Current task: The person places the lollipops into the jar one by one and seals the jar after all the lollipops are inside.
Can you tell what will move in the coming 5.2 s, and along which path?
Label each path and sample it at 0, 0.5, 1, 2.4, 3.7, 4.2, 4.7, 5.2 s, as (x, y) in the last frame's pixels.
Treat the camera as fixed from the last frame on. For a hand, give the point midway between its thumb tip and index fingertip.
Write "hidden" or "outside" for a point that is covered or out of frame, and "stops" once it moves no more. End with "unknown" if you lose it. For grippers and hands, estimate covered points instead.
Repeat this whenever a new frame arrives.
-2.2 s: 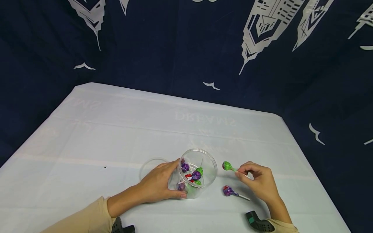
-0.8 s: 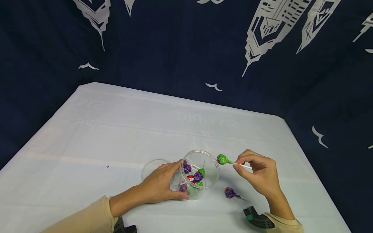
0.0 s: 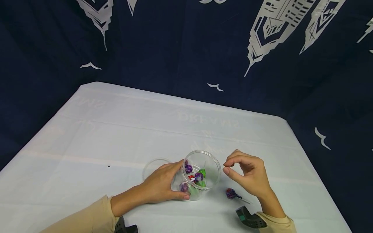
right hand: (228, 167) (231, 168) (232, 170) (246, 179) (243, 196) stops

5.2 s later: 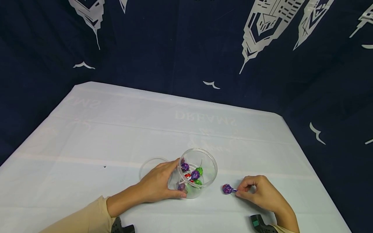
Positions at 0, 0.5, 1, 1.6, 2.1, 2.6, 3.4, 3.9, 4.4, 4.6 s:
purple lollipop: (229, 190) (229, 186) (230, 185) (232, 178) (233, 170) (220, 166) (200, 176) stops
right hand: (241, 195) (240, 191) (241, 188) (244, 181) (246, 174) (232, 170) (224, 167) (223, 163) (206, 173) (203, 177)

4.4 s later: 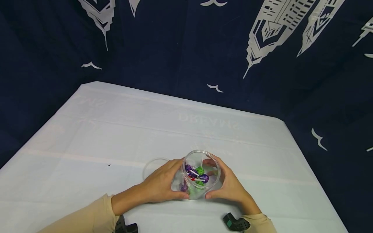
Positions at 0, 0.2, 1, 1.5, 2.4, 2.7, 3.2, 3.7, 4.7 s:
clear plastic jar lid: (157, 173) (157, 173) (157, 173) (160, 176) (167, 155) (191, 168) (205, 169) stops
left hand: (192, 176) (192, 175) (181, 171) (163, 175) (171, 155) (193, 167) (205, 169) (205, 167) (199, 165)

